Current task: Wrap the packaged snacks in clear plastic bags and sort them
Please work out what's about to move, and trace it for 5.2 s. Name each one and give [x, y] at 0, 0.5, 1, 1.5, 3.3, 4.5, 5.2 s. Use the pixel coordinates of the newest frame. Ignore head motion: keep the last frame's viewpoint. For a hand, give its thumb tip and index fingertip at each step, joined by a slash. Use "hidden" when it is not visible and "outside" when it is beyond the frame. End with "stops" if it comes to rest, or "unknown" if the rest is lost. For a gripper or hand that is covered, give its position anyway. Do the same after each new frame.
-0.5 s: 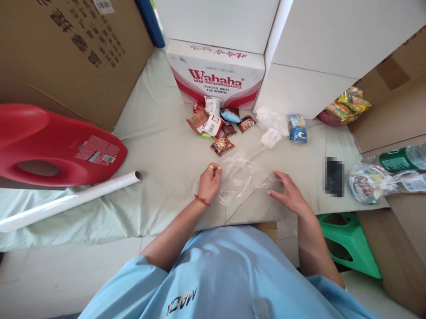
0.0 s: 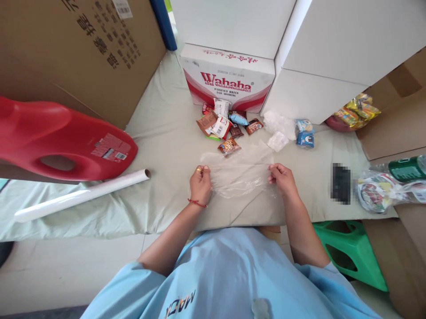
clear plastic sheet: [240, 172] [241, 165] [255, 161] [254, 145] [261, 159] [245, 170] [241, 179]
left hand: [209, 167]/[211, 172] [214, 165]/[201, 162] [227, 166]/[223, 167] [296, 163]/[278, 138] [242, 142]/[237, 145] [254, 186]/[253, 178] [207, 166]/[204, 167]
right hand: [269, 166]/[268, 170] [269, 167]/[269, 172] [269, 171]/[270, 177] [265, 175]/[265, 180] [268, 176]/[264, 181] [262, 177]/[260, 181] [269, 181]/[266, 184]

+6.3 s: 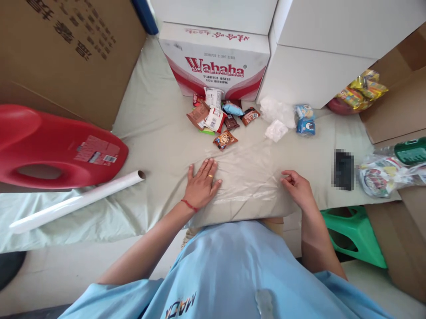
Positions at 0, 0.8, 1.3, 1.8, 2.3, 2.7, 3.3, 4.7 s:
clear plastic sheet: [244, 175] [243, 179] [246, 182] [246, 183] [239, 184] [244, 182] [246, 189] [241, 170]
red and white snack packet: [215, 120] [215, 120] [215, 120] [215, 120] [214, 115] [231, 129] [239, 175] [241, 175]
left hand: [220, 180]/[220, 162] [212, 174]/[213, 164] [226, 178]/[228, 163] [228, 181]/[226, 161] [229, 180]/[226, 162] [229, 181]/[227, 162] [229, 180]/[227, 161] [211, 172]/[211, 172]
right hand: [282, 178]/[282, 175] [291, 177]/[292, 172] [274, 204]/[275, 183] [270, 174]/[266, 172] [207, 119]/[222, 115] [232, 140]/[231, 124] [245, 182]/[239, 169] [265, 170]/[261, 171]

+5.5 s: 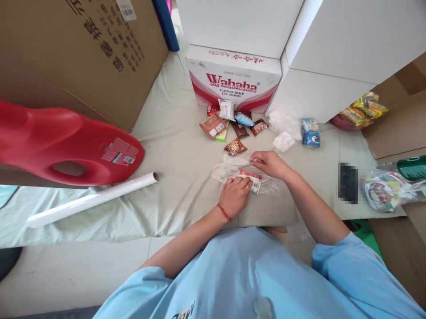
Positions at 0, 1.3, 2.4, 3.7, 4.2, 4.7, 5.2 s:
clear plastic sheet: [245, 175] [256, 185] [240, 180] [315, 151] stops
red and white snack packet: [250, 181] [251, 179] [241, 178] [315, 151] stops
brown snack packet with barcode: [213, 127] [213, 127] [213, 127] [213, 127] [215, 127] [227, 164] [229, 178]
left hand: [248, 189]/[253, 183] [250, 190]/[255, 184] [241, 214]/[246, 203] [237, 198]/[237, 199] [218, 141]/[209, 124] [224, 169]/[228, 157] [231, 203]/[239, 196]
right hand: [251, 164]/[248, 163] [255, 199]/[247, 195] [236, 177]/[239, 173] [324, 151]/[324, 149] [304, 181]/[301, 180] [303, 181]/[300, 180] [283, 145]/[288, 151]

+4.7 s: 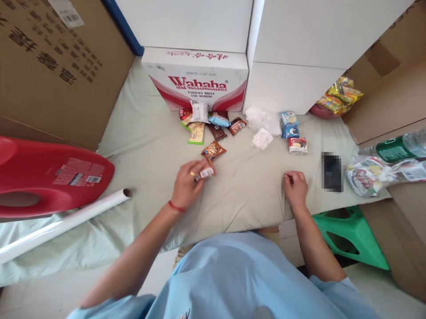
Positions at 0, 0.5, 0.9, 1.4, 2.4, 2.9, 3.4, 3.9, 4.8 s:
brown snack packet with barcode: [206, 169] [209, 184] stops
clear plastic sheet: [262, 139] [261, 140] [246, 191] [241, 209] [237, 208] [229, 215] [230, 209] [231, 208] [250, 202]
left hand: [201, 175]/[204, 162] [206, 212]/[212, 204] [243, 206]/[245, 199] [236, 217]/[236, 219] unknown
right hand: [287, 176]/[285, 176] [262, 143]/[267, 148] [247, 196]/[254, 200] [250, 218]/[252, 214] [259, 216]/[262, 215] [241, 233]/[234, 236] [254, 217]/[256, 212] [249, 213]/[247, 211] [281, 200]/[282, 196]

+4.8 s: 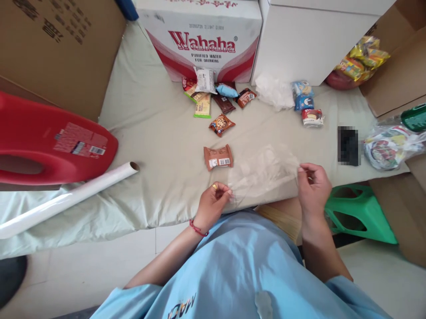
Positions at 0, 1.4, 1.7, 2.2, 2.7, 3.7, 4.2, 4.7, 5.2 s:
brown snack packet with barcode: [218, 158] [218, 158] [218, 158] [218, 158] [218, 158] [218, 158] [218, 158] [209, 125] [273, 155]
clear plastic sheet: [263, 174] [255, 189] [253, 188] [250, 184] [242, 180] [265, 170] [256, 170] [252, 180] [250, 169]
left hand: [233, 191]/[228, 193] [248, 178]/[241, 182] [247, 172]/[238, 173] [244, 170]/[250, 173] [211, 170]/[220, 170] [240, 186]/[240, 173] [244, 192]/[247, 179] [242, 190]/[242, 174] [228, 181]/[232, 171]
right hand: [298, 169]/[298, 167] [270, 173]/[259, 171] [258, 181]/[253, 180] [249, 182]/[251, 175] [263, 167]/[265, 169] [303, 190]/[305, 193] [259, 158]/[253, 160] [206, 129]/[208, 116] [274, 162]/[272, 146]

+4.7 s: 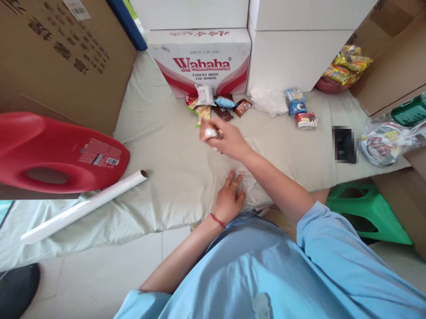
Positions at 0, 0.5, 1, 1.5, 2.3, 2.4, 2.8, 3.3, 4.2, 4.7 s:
brown snack packet with barcode: [210, 132] [272, 158] [248, 164] [244, 167] [249, 166] [249, 166] [249, 166] [249, 166] [242, 166] [243, 168]
clear plastic sheet: [253, 182] [250, 171] [247, 177] [245, 179] [248, 176] [247, 176] [249, 166] [248, 160] [248, 164] [247, 166]
left hand: [243, 191]/[243, 177] [229, 183]/[233, 174] [231, 180]/[232, 167] [228, 183]/[227, 167] [217, 214]/[222, 198] [215, 212]/[220, 204] [216, 174]/[213, 176] [201, 161]/[204, 157] [227, 179]/[238, 178] [227, 169]/[221, 168]
right hand: [207, 136]/[208, 125] [273, 163]/[270, 149] [248, 171]/[244, 153] [243, 176]/[241, 155] [282, 205]/[273, 194] [285, 200]/[274, 193] [285, 170]/[280, 172] [281, 148]/[280, 148] [250, 172]/[235, 170] [249, 173]/[235, 174]

